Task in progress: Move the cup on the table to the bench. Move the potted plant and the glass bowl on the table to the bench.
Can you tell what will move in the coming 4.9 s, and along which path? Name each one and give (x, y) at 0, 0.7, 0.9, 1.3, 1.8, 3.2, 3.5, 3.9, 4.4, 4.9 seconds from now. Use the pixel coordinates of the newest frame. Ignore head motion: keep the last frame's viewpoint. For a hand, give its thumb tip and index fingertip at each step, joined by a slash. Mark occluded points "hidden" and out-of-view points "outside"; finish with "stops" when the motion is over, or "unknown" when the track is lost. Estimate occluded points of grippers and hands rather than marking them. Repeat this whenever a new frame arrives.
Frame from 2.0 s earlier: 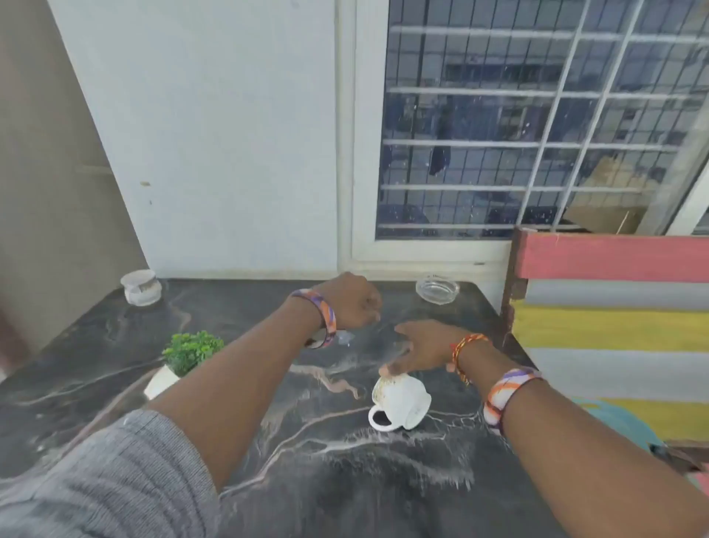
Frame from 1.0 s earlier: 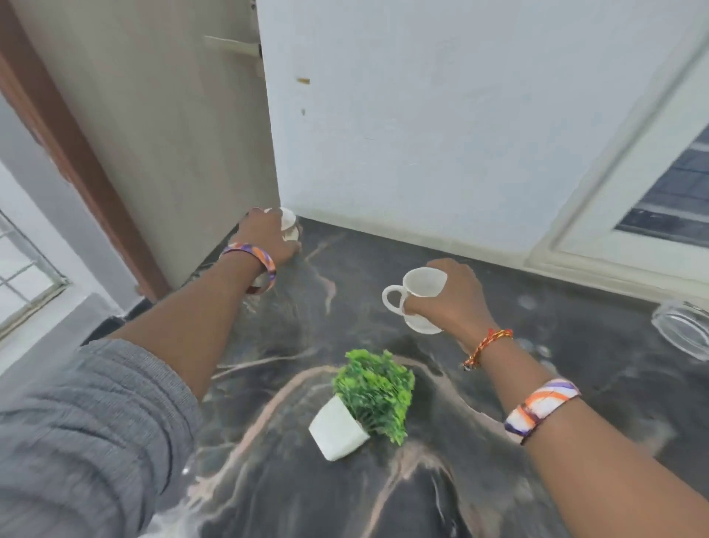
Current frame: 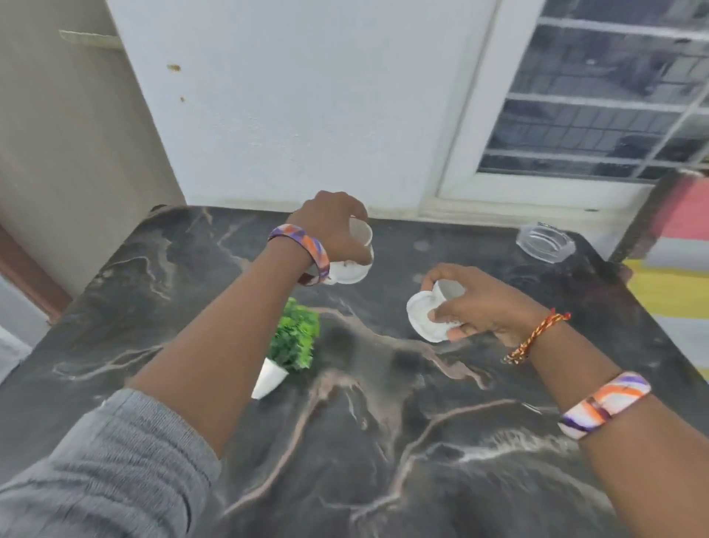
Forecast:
white ceramic cup: (434, 312) outside outside outside outside stops
white ceramic cup: (351, 252) outside outside outside outside outside stops
clear glass bowl: (545, 243) (545, 243) (545, 243) (545, 243) (545, 243) (545, 243) (545, 243) (545, 243) (555, 244) (527, 243)
left hand: (371, 258)/(369, 227) outside outside outside outside outside outside outside (580, 271)/(569, 260) (471, 277)/(454, 251)
right hand: (428, 315)/(422, 296) outside outside outside outside outside outside outside (568, 260)/(551, 251) (549, 268)/(528, 252)

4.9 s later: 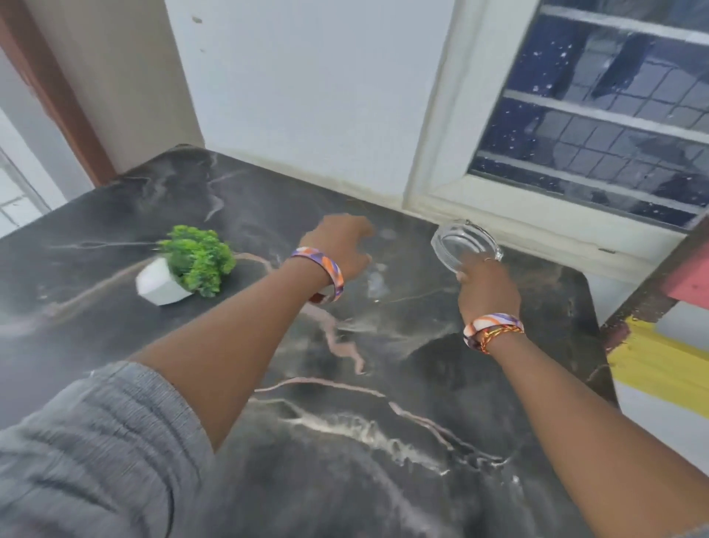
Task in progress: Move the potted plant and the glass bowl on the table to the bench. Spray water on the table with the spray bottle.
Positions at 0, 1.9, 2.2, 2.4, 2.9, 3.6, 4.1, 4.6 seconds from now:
small green plant in white pot: (186, 265) outside outside outside outside outside stops
clear glass bowl: (465, 247) outside outside outside outside outside stops
left hand: (367, 255)/(369, 229) outside outside outside outside outside outside outside/(671, 523)
right hand: (474, 276)/(462, 256) outside outside outside outside outside outside outside

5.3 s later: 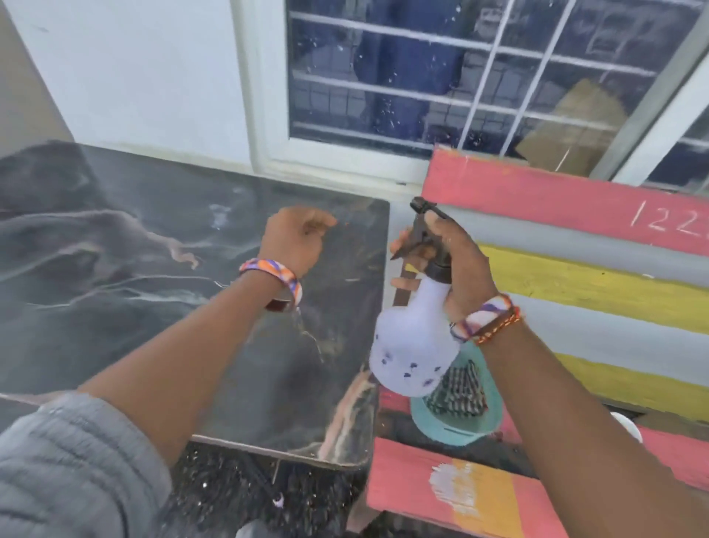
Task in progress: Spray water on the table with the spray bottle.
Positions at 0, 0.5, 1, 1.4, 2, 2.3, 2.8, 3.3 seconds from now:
white spray bottle with black trigger: (419, 322) (372, 240) (267, 207) (239, 273) (106, 527) outside outside (62, 198)
left hand: (304, 233)/(327, 220) (188, 195)/(207, 194) (119, 175)/(141, 175) (89, 203)/(120, 201) (28, 267)/(71, 266) outside/(9, 283) outside outside
right hand: (416, 222)/(403, 235) (339, 173)/(342, 184) (224, 149)/(230, 165) (203, 185)/(205, 208) (145, 304)/(124, 366) (59, 335)/(76, 382) outside (2, 115)/(44, 142)

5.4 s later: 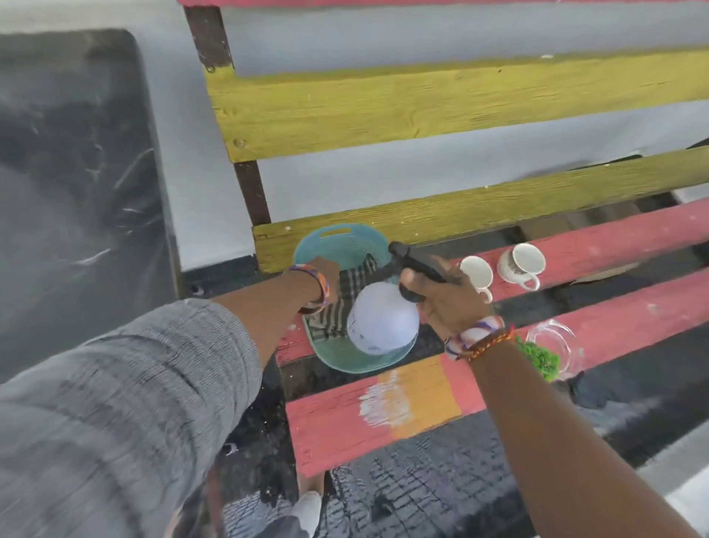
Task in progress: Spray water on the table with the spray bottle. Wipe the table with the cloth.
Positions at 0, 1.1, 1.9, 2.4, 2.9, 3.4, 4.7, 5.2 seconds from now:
white spray bottle with black trigger: (390, 307) (373, 325) (377, 320) stops
checkered cloth: (343, 297) (326, 247) outside outside hidden hidden hidden hidden
left hand: (321, 296)/(318, 285) (345, 221)/(329, 215) unknown
right hand: (396, 268)/(388, 263) (387, 310)/(399, 287) unknown

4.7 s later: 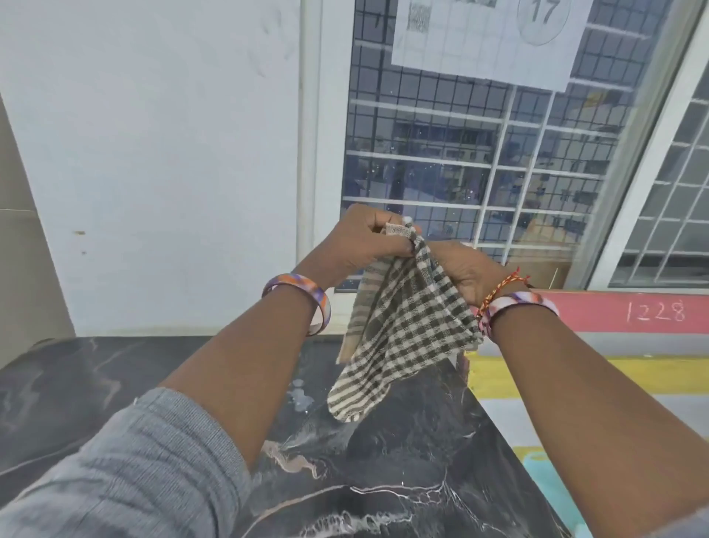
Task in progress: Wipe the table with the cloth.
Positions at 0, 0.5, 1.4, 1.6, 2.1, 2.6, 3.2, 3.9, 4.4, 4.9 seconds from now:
checkered cloth: (401, 322) (387, 342) (415, 356) (420, 332) (422, 418) (442, 364) (267, 360) (443, 359) (253, 375) (460, 425)
left hand: (412, 250)/(416, 240) (373, 271)/(354, 276) (384, 295)/(385, 289) (393, 289)/(396, 282) (378, 373)/(374, 359) (334, 360)/(335, 351) (220, 354)/(235, 345) (295, 359)/(314, 353) (197, 383)/(206, 363) (234, 397)/(247, 381)
right hand: (407, 242)/(408, 257) (438, 305)/(432, 302) (453, 301)/(448, 294) (459, 295)/(456, 289) (445, 396)/(444, 371) (423, 358)/(433, 347) (243, 377)/(242, 359) (421, 351)/(431, 341) (229, 386)/(232, 368) (432, 413)/(451, 403)

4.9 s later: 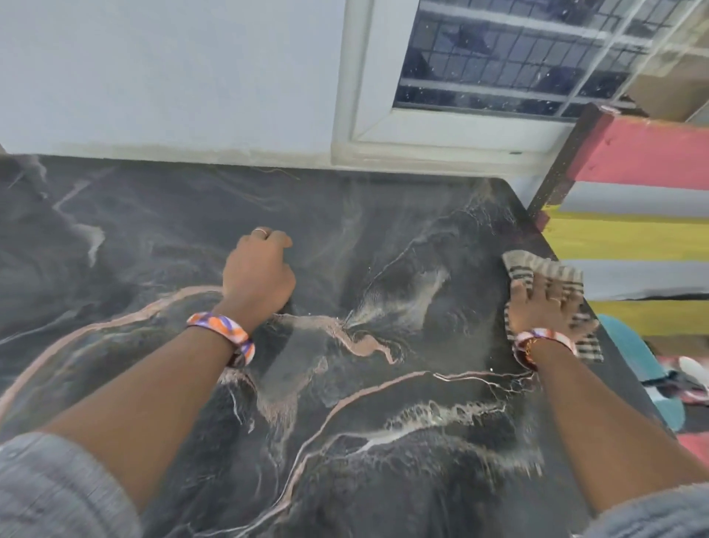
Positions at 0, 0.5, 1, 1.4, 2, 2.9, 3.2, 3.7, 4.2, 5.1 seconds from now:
checkered cloth: (549, 302) (337, 337) (343, 322) (322, 279) (461, 197) (550, 274) (481, 219) (311, 247) (553, 300) (313, 409)
left hand: (271, 261)/(283, 238) (306, 254)/(316, 251) (322, 274)/(319, 260) (263, 230)/(268, 212) (381, 185)/(386, 174) (382, 220)/(394, 217) (325, 212)/(337, 206) (246, 224)/(261, 216) (412, 254)/(424, 244) (197, 411)/(203, 383)
right hand: (517, 286)/(538, 275) (315, 302)/(311, 297) (383, 311)/(388, 268) (287, 264)/(296, 229) (449, 180)/(450, 165) (552, 254)/(573, 259) (460, 196)/(483, 189) (279, 238)/(264, 217) (549, 276)/(557, 258) (265, 418)/(262, 361)

